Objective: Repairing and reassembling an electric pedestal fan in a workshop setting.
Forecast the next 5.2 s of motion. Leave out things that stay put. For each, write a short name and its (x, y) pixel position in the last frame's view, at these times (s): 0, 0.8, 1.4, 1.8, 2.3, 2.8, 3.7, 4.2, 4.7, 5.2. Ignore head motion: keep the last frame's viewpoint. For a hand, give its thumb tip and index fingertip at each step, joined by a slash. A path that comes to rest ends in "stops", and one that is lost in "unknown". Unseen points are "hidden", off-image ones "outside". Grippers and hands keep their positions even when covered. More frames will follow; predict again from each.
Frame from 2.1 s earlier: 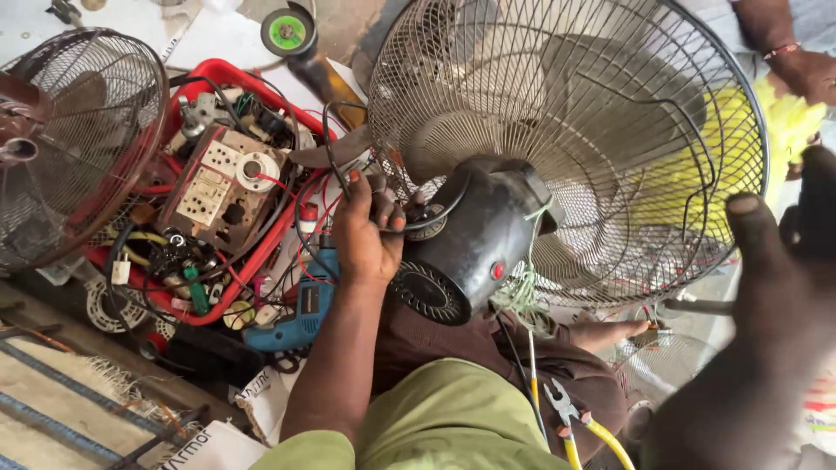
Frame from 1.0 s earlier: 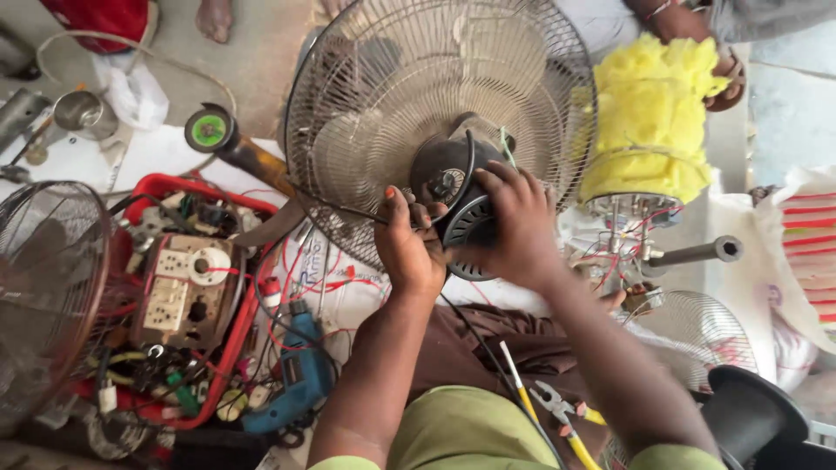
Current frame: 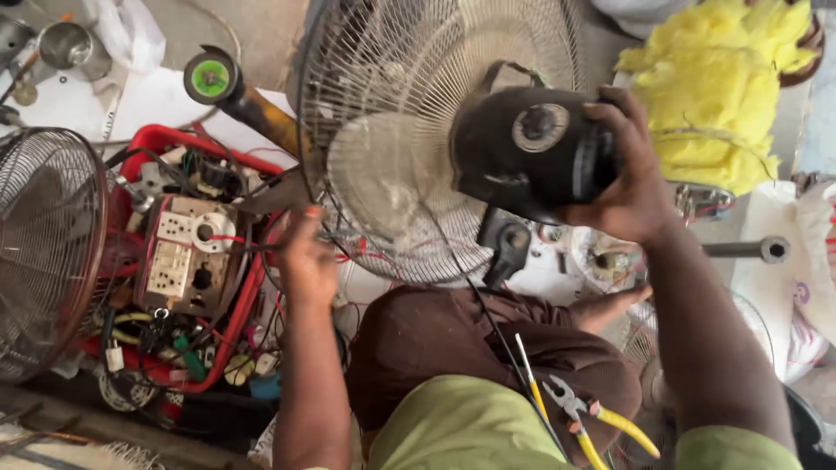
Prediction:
black fan head with wire guard: (457, 137) (438, 182) (419, 203) (444, 203) stops
black power cord: (268, 248) (331, 319) (325, 354) (382, 342) (440, 301) (483, 310) (505, 268) (491, 290) (474, 286) (428, 352)
left hand: (313, 215)/(311, 203) (381, 293)/(383, 295) (391, 339)/(395, 356) (422, 316)/(436, 315) (281, 317)/(280, 317) (417, 294)/(423, 275) (490, 275)/(502, 285) (453, 337)/(460, 343) (468, 328)/(478, 314) (415, 401)/(408, 389)
right hand: (564, 216)/(589, 114) (525, 143)/(538, 93) (522, 190)/(535, 150) (495, 325)/(482, 302) (613, 236)/(620, 228) (561, 238)/(563, 215) (525, 249)/(516, 235) (568, 193)/(568, 190) (512, 214)/(513, 215) (496, 314)/(487, 299)

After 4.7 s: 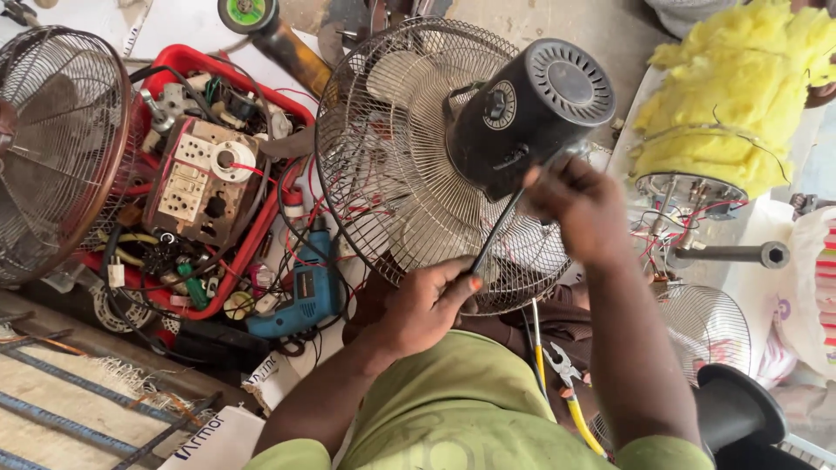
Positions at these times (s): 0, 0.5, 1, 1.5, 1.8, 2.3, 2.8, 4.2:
black fan head with wire guard: (464, 157) (464, 157) (469, 143) (510, 144) (582, 120) (598, 45) (604, 38) (678, 73)
black power cord: (491, 239) (430, 303) (457, 306) stops
left hand: (475, 283)/(487, 272) (407, 351)/(402, 339) (331, 198)/(324, 203) (391, 191)/(374, 164) (506, 134)/(454, 75) outside outside outside
right hand: (539, 172)/(538, 173) (501, 275)/(493, 260) (569, 214)/(602, 180) (561, 218)/(595, 192) (602, 208)/(630, 181) (558, 176)/(593, 175) (479, 214)/(490, 214) (756, 229)/(784, 174)

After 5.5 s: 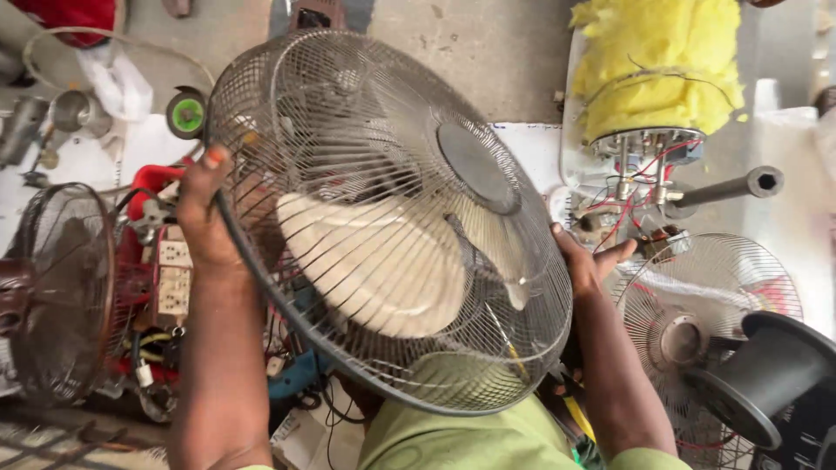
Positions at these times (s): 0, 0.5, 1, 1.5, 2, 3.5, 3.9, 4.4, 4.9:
black fan head with wire guard: (398, 222) (425, 218) (376, 226) (382, 240) (388, 249) (375, 228) (387, 186) (343, 193) (361, 193)
left hand: (212, 158)/(237, 149) (246, 168)/(273, 161) (266, 262)/(243, 253) (267, 283)/(229, 292) (273, 289)/(252, 308) (276, 302)/(259, 291) (269, 230)/(234, 234) (275, 279)/(211, 283) (278, 262)/(206, 240)
right hand: (564, 229)/(558, 229) (586, 253)/(613, 237) (507, 294)/(554, 250) (522, 101)/(543, 123) (496, 140)/(530, 143) (561, 151)/(555, 152) (584, 185)/(578, 185) (537, 231)/(528, 225) (538, 264)/(527, 267)

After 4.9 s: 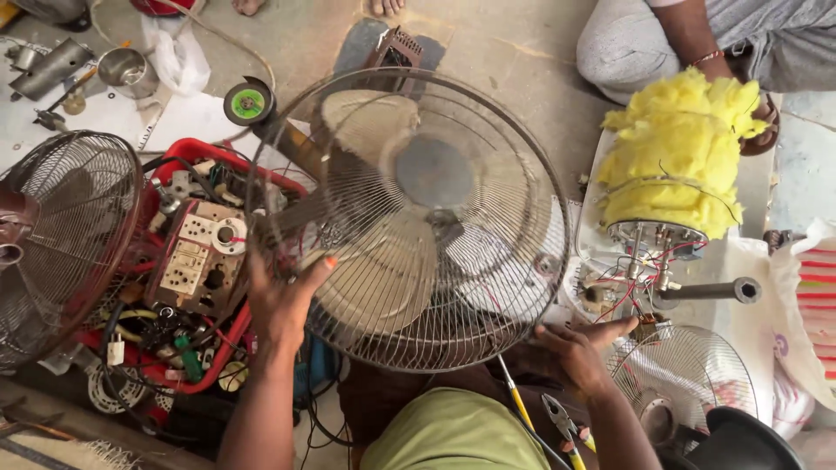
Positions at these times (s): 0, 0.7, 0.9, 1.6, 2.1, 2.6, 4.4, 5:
black fan head with wire guard: (408, 219) (440, 188) (434, 177) (440, 196) (447, 195) (464, 199) (426, 221) (426, 221)
black power cord: (320, 418) (452, 360) (446, 360) (457, 367) stops
long yellow screwdriver with green handle: (522, 411) (522, 411) (522, 411) (522, 411) (522, 411) (522, 411) (624, 374) (662, 285)
left hand: (329, 261)/(253, 224) (355, 147)/(290, 121) (379, 220)/(280, 175) (344, 222)/(284, 165) (335, 207)/(328, 187) (377, 181)/(366, 167) (552, 406)/(550, 344) (465, 329)/(461, 314)
right hand: (545, 325)/(529, 327) (483, 345)/(482, 346) (455, 344)/(450, 345) (580, 250)/(560, 244) (571, 260)/(548, 254) (577, 283)/(551, 278) unknown

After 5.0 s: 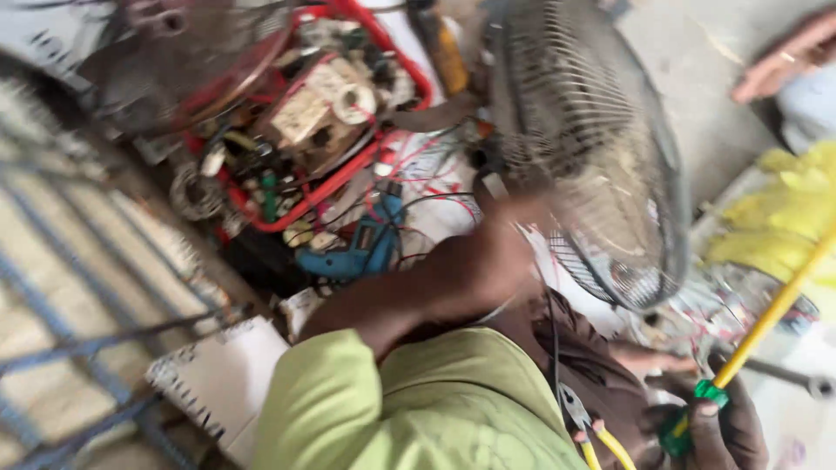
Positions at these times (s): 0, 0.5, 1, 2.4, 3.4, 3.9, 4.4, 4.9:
black fan head with wire guard: (585, 150) (600, 152) (596, 151) (613, 146) (617, 157) (622, 154) (627, 151) (630, 156)
long yellow screwdriver with green handle: (764, 324) (614, 340) (609, 334) (601, 333) (585, 345) (599, 327) stops
left hand: (567, 267)/(575, 250) (547, 192)/(547, 141) (544, 193)/(546, 150) (551, 193)/(550, 159) (556, 205)/(551, 170) (559, 206)/(555, 169) (558, 206)/(560, 161) (566, 207)/(544, 108)
right hand: (705, 406)/(712, 367) (668, 461)/(669, 426) (671, 446)/(670, 412) (660, 444)/(666, 421) (658, 445)/(628, 433) (662, 426)/(688, 402) (650, 419)/(670, 402) (649, 421)/(651, 403)

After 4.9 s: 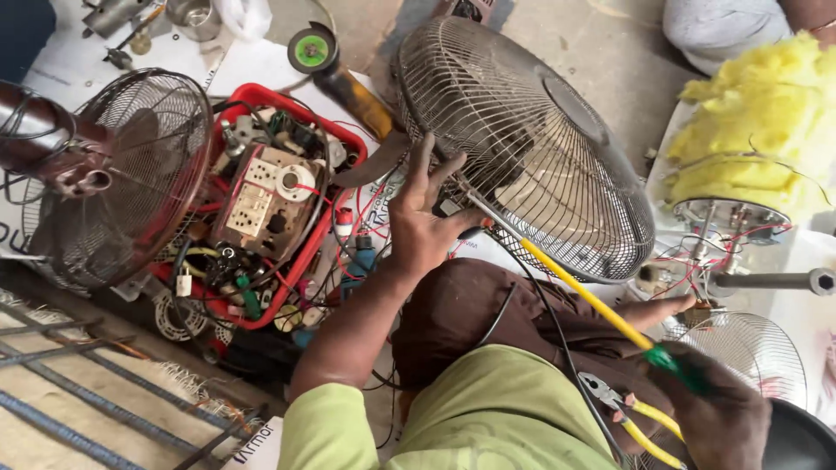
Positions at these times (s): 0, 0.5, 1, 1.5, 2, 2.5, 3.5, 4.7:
long yellow screwdriver with green handle: (590, 298) (578, 307) (573, 318) (572, 310) (566, 316) (572, 313) (564, 312) (548, 343)
left hand: (489, 213)/(431, 136) (482, 214)/(440, 142) (480, 216)/(439, 146) (478, 216)/(440, 150) (475, 214)/(441, 147) (458, 207)/(450, 159) (439, 174)/(442, 175) (445, 174)/(431, 198)
right hand: (653, 376)/(652, 357) (657, 385)/(650, 364) (675, 383)/(638, 383) (649, 393)/(642, 369) (655, 379)/(626, 389) (671, 373)/(641, 362) (656, 377)/(637, 358) (613, 422)/(599, 390)

